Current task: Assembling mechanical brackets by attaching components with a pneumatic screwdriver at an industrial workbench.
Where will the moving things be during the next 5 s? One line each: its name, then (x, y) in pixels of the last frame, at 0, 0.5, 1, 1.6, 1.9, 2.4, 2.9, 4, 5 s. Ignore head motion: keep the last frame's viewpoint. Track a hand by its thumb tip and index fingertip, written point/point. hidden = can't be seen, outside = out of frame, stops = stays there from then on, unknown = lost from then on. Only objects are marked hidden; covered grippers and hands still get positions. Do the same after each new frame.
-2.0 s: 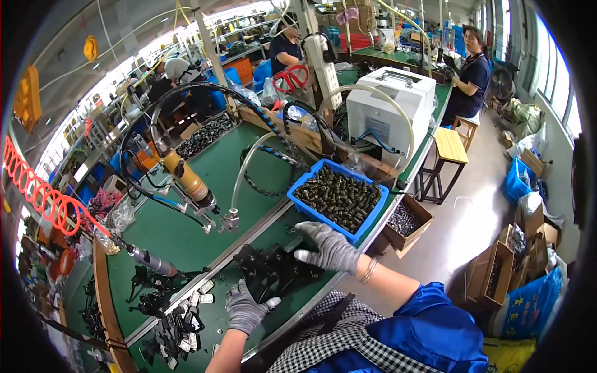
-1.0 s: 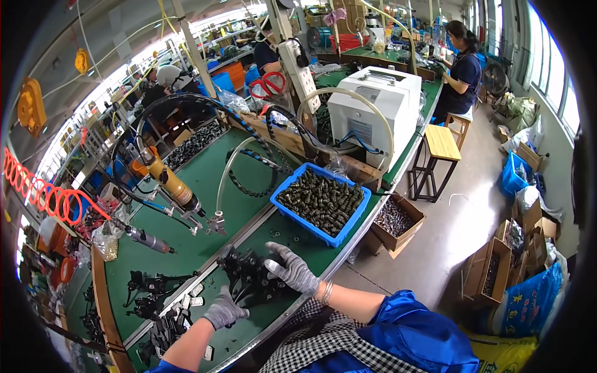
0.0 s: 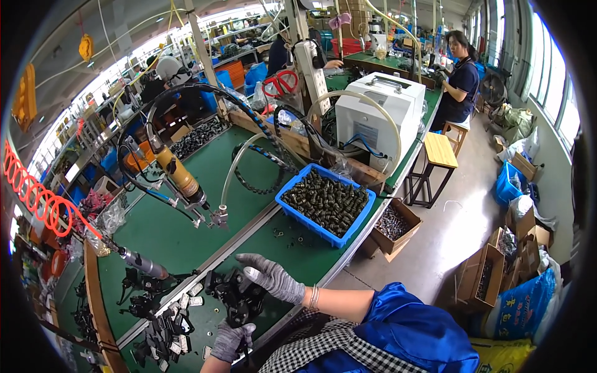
bunch of black brake levers: (237, 297) (220, 310) (227, 309) (227, 309) (227, 309) (228, 309) (228, 309) (228, 310) (189, 326)
left hand: (252, 327)/(246, 327) (237, 336)/(234, 342) (243, 333)/(240, 340) (245, 334)/(241, 334) (246, 334)/(241, 335) (247, 335)/(243, 338) (241, 330)/(241, 337) (244, 333)/(238, 329) (230, 346)/(223, 339)
right hand: (247, 271)/(241, 260) (268, 280)/(265, 280) (267, 280)/(265, 282) (266, 281)/(265, 282) (267, 282)/(265, 282) (266, 282)/(264, 282) (264, 282)/(265, 282) (265, 281)/(264, 282) (278, 277)/(275, 277)

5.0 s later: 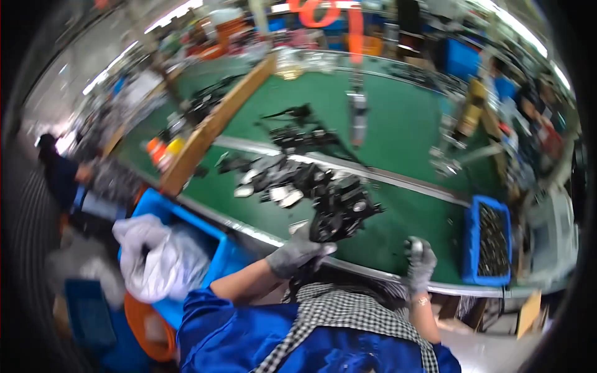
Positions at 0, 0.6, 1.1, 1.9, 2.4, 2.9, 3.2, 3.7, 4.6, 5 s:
bunch of black brake levers: (340, 205) (220, 100) (209, 96) (202, 99) hidden hidden hidden hidden hidden hidden
black brake lever assembly: (323, 140) (323, 140) (323, 140) (323, 140) (323, 140) (323, 140) (326, 141) (355, 166) (414, 227) (414, 227)
black brake lever assembly: (301, 140) (301, 140) (301, 140) (301, 140) hidden hidden hidden (304, 133) (420, 204) (428, 206)
black brake lever assembly: (284, 138) (284, 138) (284, 138) (284, 138) (284, 138) (284, 138) (284, 138) (284, 138) (284, 138) (271, 143)
left hand: (334, 249)/(332, 237) (236, 121)/(233, 125) (216, 93)/(216, 92) (251, 106)/(246, 101) (301, 142)/(292, 124) (297, 150)/(296, 138) (308, 137)/(306, 128) (328, 135)/(318, 143) (381, 216)/(384, 206) (254, 133)/(258, 127)
right hand: (414, 244)/(411, 241) (364, 276)/(362, 256) (390, 281)/(383, 267) (377, 293)/(372, 281) (359, 278)/(354, 260) (365, 212)/(363, 198) (346, 148)/(348, 142) (361, 181)/(357, 190) (437, 240)/(451, 225) (424, 263)/(441, 249)

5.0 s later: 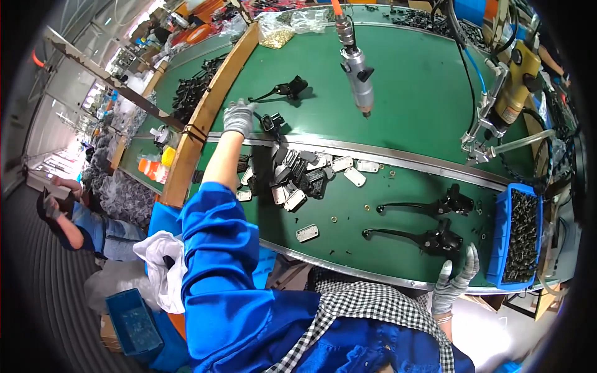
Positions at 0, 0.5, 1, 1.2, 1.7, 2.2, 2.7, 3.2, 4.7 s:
black brake lever assembly: (438, 241) (438, 241) (445, 237) (444, 242) (445, 248) (446, 246) (446, 249) (451, 250) hidden
black brake lever assembly: (271, 124) (293, 109) (437, 173) (438, 186) (446, 201) stops
black brake lever assembly: (291, 89) (291, 89) (291, 89) (291, 89) (290, 89) (305, 106) (413, 169) (432, 178) (438, 171)
left hand: (249, 116)/(253, 108) (263, 123)/(259, 113) (393, 178)/(398, 166) (392, 196)/(399, 184) (267, 91)/(263, 85) (287, 126)/(281, 118) (374, 188)/(391, 171) (394, 205)/(409, 192) (375, 180)/(381, 169)
right hand: (450, 263)/(470, 249) (460, 255)/(477, 241) (436, 244)/(453, 224) (436, 252)/(455, 230) (440, 260)/(476, 243) (438, 258)/(471, 240) (441, 255)/(458, 235) (443, 255)/(464, 237) (389, 199)/(390, 184)

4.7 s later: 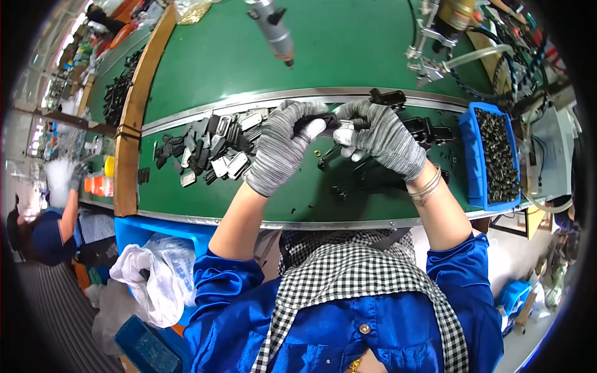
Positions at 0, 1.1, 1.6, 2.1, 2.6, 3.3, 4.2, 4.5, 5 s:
black reservoir cap: (319, 123) (402, 133) (395, 127) (388, 99) (390, 99) stops
black reservoir cap: hidden hidden hidden hidden hidden hidden (258, 111) (312, 122) (367, 124)
white cap insert plate: (305, 111) (305, 111) (305, 111) (305, 111) (305, 111) hidden (304, 126) (323, 127) hidden
left hand: (319, 122)/(323, 108) (385, 131)/(388, 117) (385, 128)/(385, 112) (372, 95)/(374, 90) (378, 101)/(372, 93) (259, 145)/(249, 134) (243, 110)/(248, 105) (300, 118)/(303, 108) (356, 131)/(362, 119)
right hand: (340, 138)/(337, 123) (412, 143)/(413, 129) (408, 120)/(407, 108) (393, 88)/(394, 87) (390, 94)/(394, 84) (305, 130)/(308, 119) (302, 126)/(312, 115) (323, 111)/(326, 113) (376, 131)/(374, 118)

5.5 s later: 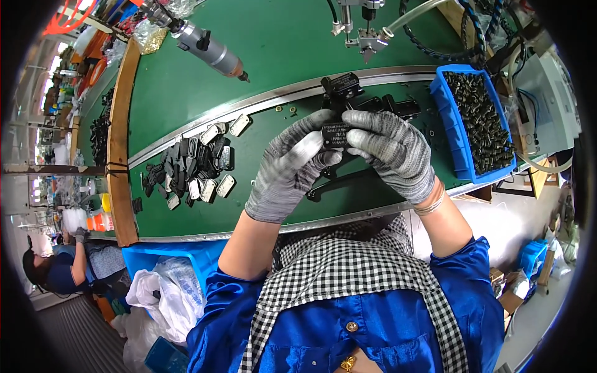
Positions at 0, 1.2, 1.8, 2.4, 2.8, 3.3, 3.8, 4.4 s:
black reservoir cap: (337, 135) (365, 108) stops
black reservoir cap: hidden hidden hidden hidden (184, 144) (223, 140) (350, 137) (413, 102)
white cap insert plate: (240, 125) (240, 125) (240, 125) (245, 128) (253, 134) (244, 130) hidden hidden
left hand: (319, 135)/(328, 116) (341, 149)/(337, 134) (334, 151)/(332, 139) (196, 157)/(186, 154) (206, 149)/(196, 142) (219, 140)/(228, 130) (330, 131)/(334, 121) (352, 159)/(353, 148)
right hand: (353, 149)/(351, 128) (369, 96)/(373, 89) (314, 99)/(308, 86) (255, 127)/(254, 117) (263, 134)/(262, 119) (244, 126)/(246, 116) (365, 131)/(362, 116) (416, 93)/(416, 87)

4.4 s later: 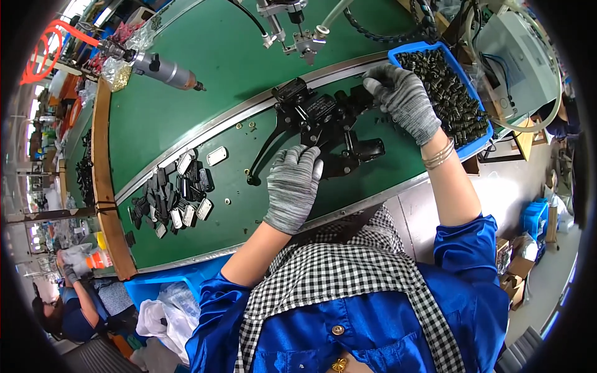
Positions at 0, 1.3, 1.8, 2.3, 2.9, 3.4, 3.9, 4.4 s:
black brake lever assembly: hidden (176, 164) (188, 141) (212, 104) stops
black reservoir cap: hidden hidden hidden hidden (188, 180) (262, 157) (316, 156) (352, 161)
white cap insert plate: hidden hidden (183, 165) (182, 166) (198, 167) (257, 150) hidden hidden
left hand: (317, 162)/(315, 151) (236, 186)/(228, 177) (182, 220)/(175, 217) (180, 195)/(174, 191) (182, 186)/(185, 176) (252, 154)/(254, 142) (297, 149)/(304, 137) (336, 162)/(333, 143)
right hand: (369, 84)/(369, 77) (249, 155)/(237, 138) (205, 149)/(182, 131) (204, 166)/(196, 163) (197, 162)/(197, 161) (265, 152)/(261, 148) (335, 165)/(327, 146) (370, 153)/(370, 131)

